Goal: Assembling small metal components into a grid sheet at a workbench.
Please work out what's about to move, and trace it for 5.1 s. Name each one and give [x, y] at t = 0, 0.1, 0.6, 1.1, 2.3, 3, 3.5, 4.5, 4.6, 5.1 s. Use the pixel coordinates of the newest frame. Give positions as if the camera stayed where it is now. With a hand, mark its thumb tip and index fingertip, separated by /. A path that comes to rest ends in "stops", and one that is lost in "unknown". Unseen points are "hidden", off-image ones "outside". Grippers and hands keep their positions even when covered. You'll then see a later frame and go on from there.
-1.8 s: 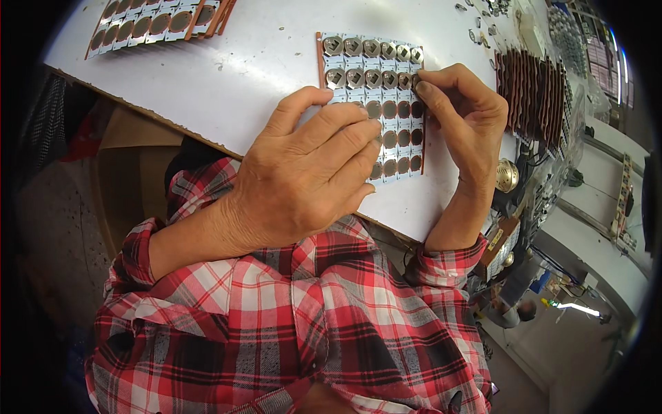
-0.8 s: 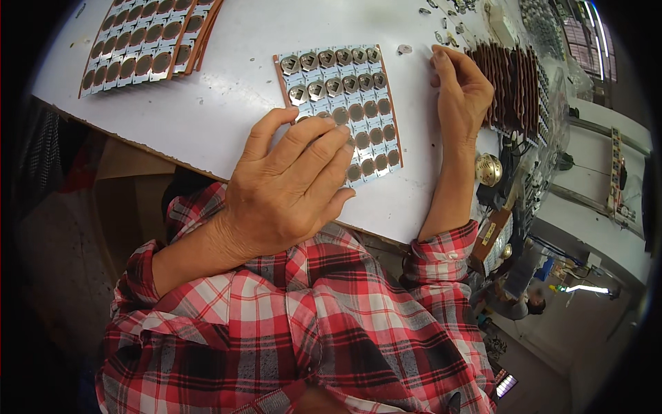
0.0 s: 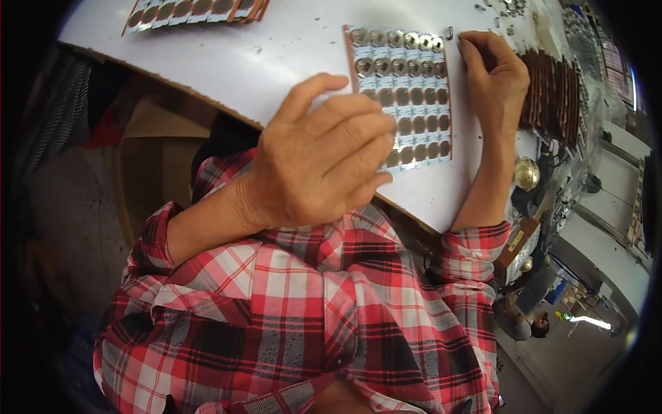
small silver metal clip: [449, 33] [449, 33] [441, 35] [452, 63] [381, 85] [361, 87] stops
left hand: [382, 171]/[386, 137] [369, 155]/[368, 121] [348, 149]/[351, 136] [357, 174]/[366, 132] [378, 175]/[375, 136] [364, 163]/[373, 145] [366, 165]/[369, 150] [364, 161]/[372, 143] [364, 162]/[371, 146] [369, 164]/[373, 151]
right hand: [464, 42]/[462, 31] [466, 43]/[463, 36] [453, 35]/[447, 19] [461, 62]/[454, 51] [392, 83]/[391, 67] [368, 87]/[368, 73] [378, 80]/[383, 75] [377, 90]/[374, 69] stops

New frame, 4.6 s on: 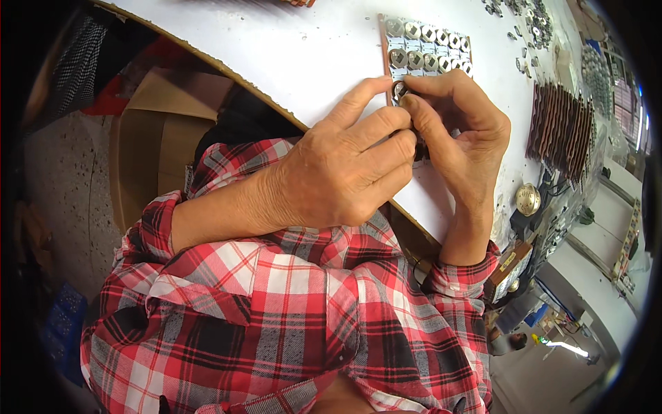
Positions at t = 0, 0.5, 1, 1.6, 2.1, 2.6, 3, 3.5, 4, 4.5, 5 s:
small silver metal clip: hidden hidden [522, 67] [504, 92] [496, 94] [425, 87] [415, 90] [417, 87] [420, 97] stops
small silver metal clip: hidden hidden hidden hidden hidden [501, 86] [501, 86] [501, 86] [501, 86] [479, 116] [456, 105]
right hand: [409, 100]/[410, 82] [410, 99]/[409, 80] [519, 78]/[527, 65] [507, 99]/[508, 89] [501, 102]/[490, 77] [431, 91]/[427, 82] [424, 95]/[424, 75] [421, 96]/[426, 87] [495, 90]/[499, 75] [480, 119]/[482, 117] [458, 106]/[456, 96]

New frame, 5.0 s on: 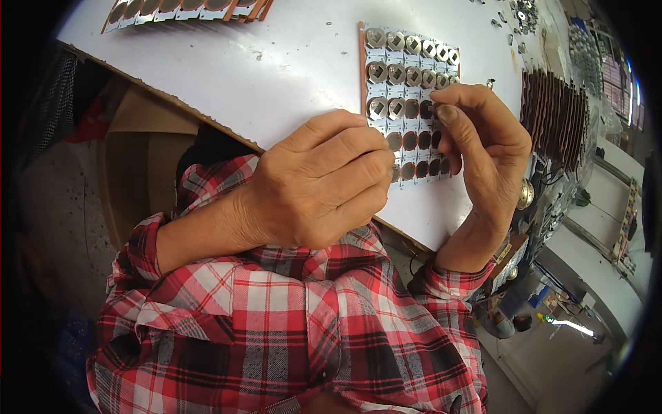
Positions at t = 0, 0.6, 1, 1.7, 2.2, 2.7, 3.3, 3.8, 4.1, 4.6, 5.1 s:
small silver metal clip: [437, 109] [415, 108] stops
small silver metal clip: [490, 83] [490, 83] [490, 83] [490, 82] [452, 102] [431, 109] [429, 106] [424, 102] hidden hidden hidden
handful of silver metal clips: hidden hidden hidden hidden hidden hidden hidden hidden outside outside [499, 90]
left hand: [367, 184]/[377, 170] [375, 181]/[381, 168] [378, 177]/[383, 167] [369, 179]/[381, 161] [371, 176]/[382, 164] [370, 176]/[380, 164] [372, 175]/[396, 155] [376, 182]/[394, 154] [429, 98]/[464, 48] outside [489, 26]/[482, 15]
right hand: [440, 108]/[437, 96] [422, 112]/[422, 99] [423, 111]/[425, 102] [491, 85]/[492, 77] [462, 101]/[458, 88] [441, 105]/[439, 92] [434, 104]/[434, 92] [428, 104]/[427, 89] [421, 109]/[424, 94] [408, 107]/[417, 98] [402, 106]/[410, 91]

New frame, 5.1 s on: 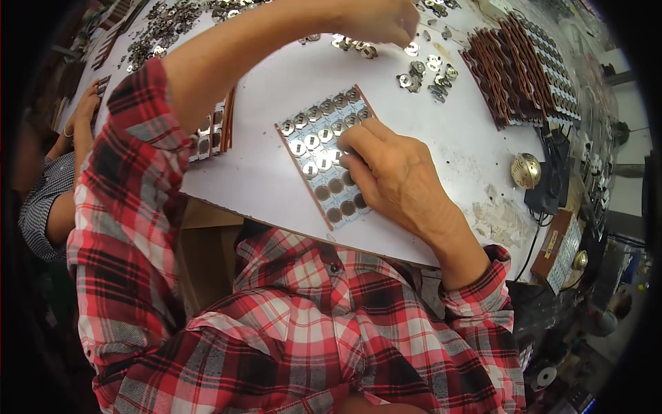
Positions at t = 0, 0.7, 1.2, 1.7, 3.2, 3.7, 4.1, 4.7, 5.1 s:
small silver metal clip: hidden hidden hidden [426, 95] [363, 154] [354, 154] stops
small silver metal clip: hidden hidden hidden hidden hidden hidden hidden [426, 103] [412, 115]
left hand: [401, 41]/[396, 35] [344, 196]/[357, 154] [340, 202]/[331, 168] [340, 200]/[325, 181] [358, 228]/[349, 171] [359, 227]/[350, 172] [359, 227]/[349, 173] [355, 224]/[347, 172] [353, 222]/[346, 171]
right hand: [352, 159]/[348, 145] [423, 100]/[424, 88] [466, 77]/[469, 54] [430, 102]/[427, 81] [378, 145]/[373, 125] [378, 149]/[371, 141] [378, 153]/[373, 147] [418, 103]/[420, 98] [401, 115]/[398, 105]

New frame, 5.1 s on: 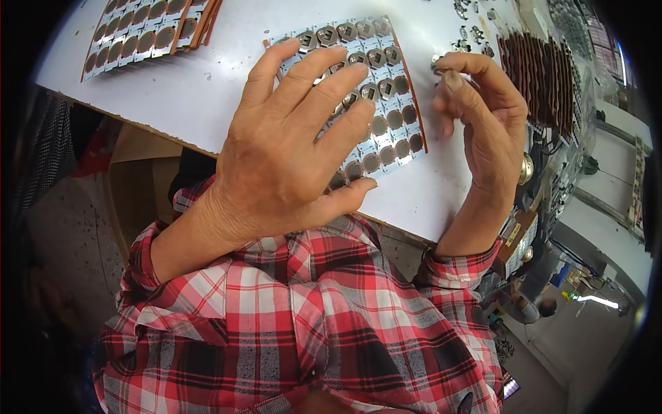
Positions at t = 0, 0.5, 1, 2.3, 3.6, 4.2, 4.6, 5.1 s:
small silver metal clip: [442, 72] [401, 87] [400, 90] [386, 54] stops
small silver metal clip: hidden hidden hidden [435, 59] [342, 120] [330, 118] stops
small silver metal clip: hidden hidden hidden hidden hidden hidden [431, 77] [346, 112]
right hand: [451, 72]/[443, 58] [416, 90]/[409, 83] [414, 95]/[407, 86] [439, 63]/[442, 51] [355, 117]/[352, 102] [373, 113]/[364, 92] [441, 81]/[437, 68] [372, 102]/[364, 87]

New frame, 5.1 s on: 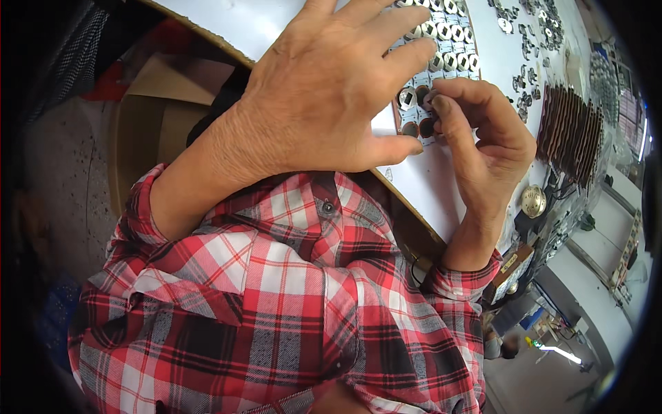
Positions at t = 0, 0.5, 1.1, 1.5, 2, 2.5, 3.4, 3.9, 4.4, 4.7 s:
small silver metal clip: hidden hidden hidden hidden [505, 89] [497, 78] [456, 97] [439, 95] stops
right hand: [445, 101]/[443, 85] [433, 103]/[433, 95] [430, 111]/[431, 102] [517, 105]/[520, 91] [513, 106]/[512, 95] [500, 82]/[505, 74] [471, 92]/[460, 78] [452, 100]/[447, 88] [446, 96]/[447, 83] [442, 100]/[442, 88]

